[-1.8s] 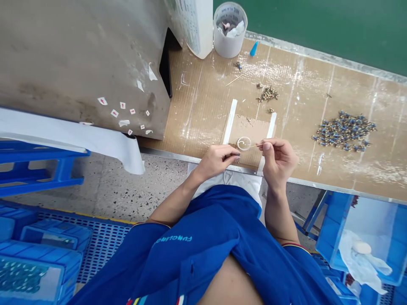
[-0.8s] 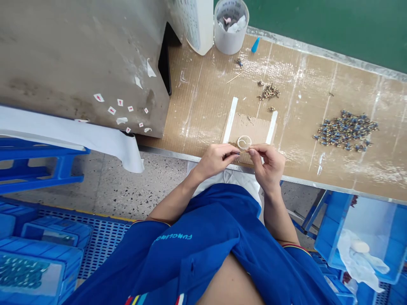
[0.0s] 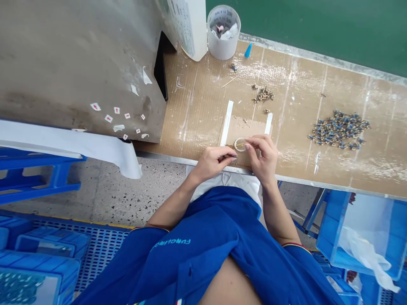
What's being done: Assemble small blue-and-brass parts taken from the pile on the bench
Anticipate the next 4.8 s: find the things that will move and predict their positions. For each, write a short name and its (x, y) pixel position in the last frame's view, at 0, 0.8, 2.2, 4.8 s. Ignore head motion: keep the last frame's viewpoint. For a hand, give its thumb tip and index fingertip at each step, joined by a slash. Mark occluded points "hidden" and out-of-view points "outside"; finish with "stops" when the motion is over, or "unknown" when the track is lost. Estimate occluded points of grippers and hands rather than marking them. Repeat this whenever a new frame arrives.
small brass cap: hidden (270, 135) (236, 165) hidden
left hand: (235, 159)/(237, 159) (235, 160)/(237, 160) (234, 163)/(232, 167) (154, 170)/(140, 168)
right hand: (249, 144)/(246, 140) (268, 135)/(269, 136) (237, 166)/(239, 170) (310, 143)/(304, 143)

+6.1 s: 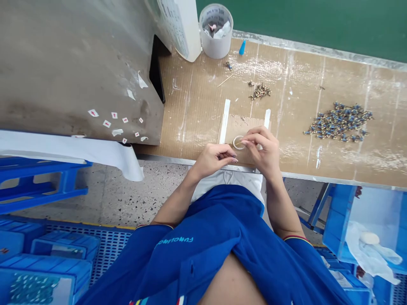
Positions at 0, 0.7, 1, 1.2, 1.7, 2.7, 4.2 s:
thin wooden toothpick: (240, 142) (241, 152) (240, 153) (240, 154) (248, 138) hidden hidden
small brass cap: hidden hidden hidden hidden hidden (264, 115) (237, 161)
right hand: (245, 140)/(243, 143) (245, 151)/(243, 154) (244, 153)/(242, 155) (244, 154)/(241, 156) (252, 138)/(248, 141) (264, 117)/(260, 117) (238, 161)/(239, 166)

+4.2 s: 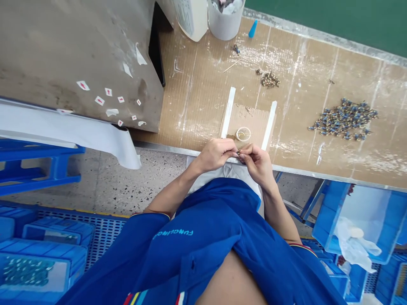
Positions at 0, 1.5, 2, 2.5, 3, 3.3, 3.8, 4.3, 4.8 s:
thin wooden toothpick: hidden hidden hidden hidden (248, 131) (242, 132) (253, 131) (244, 146) (242, 147)
left hand: (237, 151)/(233, 156) (47, 80)/(40, 96) unknown
right hand: (240, 153)/(241, 158) (330, 128)/(326, 128) (326, 136)/(318, 136) (324, 135)/(314, 136) (250, 134)/(247, 132) (246, 131)/(241, 132) (256, 131)/(250, 135) (250, 143)/(245, 146) (248, 145)/(242, 147)

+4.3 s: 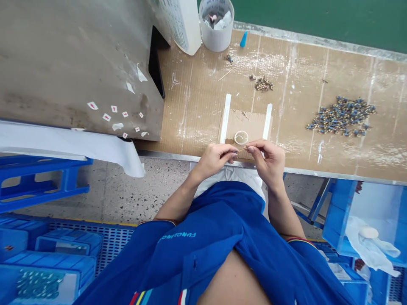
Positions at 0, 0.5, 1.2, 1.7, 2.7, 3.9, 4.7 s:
thin wooden toothpick: (242, 150) (240, 150) (241, 135) hidden hidden hidden hidden
small brass cap: hidden hidden hidden hidden (264, 124) (238, 157) (240, 155)
left hand: (236, 154)/(240, 155) (235, 154)/(239, 156) (235, 155)/(236, 156) (234, 154)/(234, 154) (233, 154)/(235, 155) (236, 156)/(233, 161) (239, 155)/(236, 161)
right hand: (247, 147)/(244, 149) (246, 149)/(241, 151) (247, 134)/(243, 134) (256, 88)/(256, 89) (261, 124)/(265, 125) (239, 156)/(240, 160) (240, 157)/(242, 160)

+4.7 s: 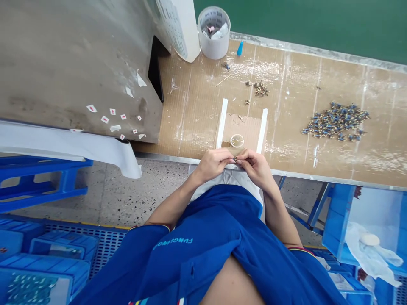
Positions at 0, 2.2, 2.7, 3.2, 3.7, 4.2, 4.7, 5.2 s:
thin wooden toothpick: hidden hidden hidden hidden (235, 139) (245, 138) (234, 151) (232, 151)
small blue-and-brass part: hidden hidden (216, 155) (225, 154) stops
right hand: (235, 160)/(238, 164) (308, 139)/(303, 141) (309, 139)/(304, 142) (252, 145)/(250, 140) (238, 137)/(236, 138) (249, 138)/(245, 141) (240, 147)/(237, 149) (237, 148)/(235, 151)

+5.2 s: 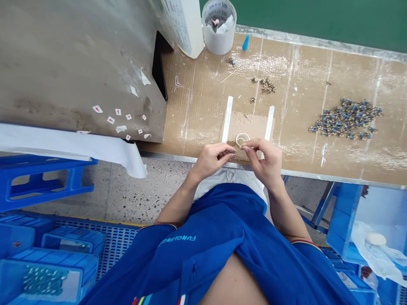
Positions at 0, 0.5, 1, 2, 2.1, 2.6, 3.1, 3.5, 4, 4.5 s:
thin wooden toothpick: (239, 150) (238, 150) (245, 139) hidden hidden hidden hidden hidden hidden hidden
small brass cap: hidden hidden hidden (259, 146) (250, 154) (240, 159) stops
left hand: (234, 154)/(235, 155) (234, 154)/(235, 155) (233, 154)/(233, 155) (234, 157)/(235, 157) (235, 158)/(236, 158) (237, 159)/(235, 162) (236, 159)/(233, 163) (234, 159)/(232, 165) (237, 158)/(236, 163) (234, 158)/(232, 163)
right hand: (244, 147)/(242, 150) (244, 148)/(242, 151) (249, 138)/(246, 136) (260, 143)/(261, 143) (251, 152)/(252, 152) (240, 158)/(239, 158) (238, 159)/(239, 164) stops

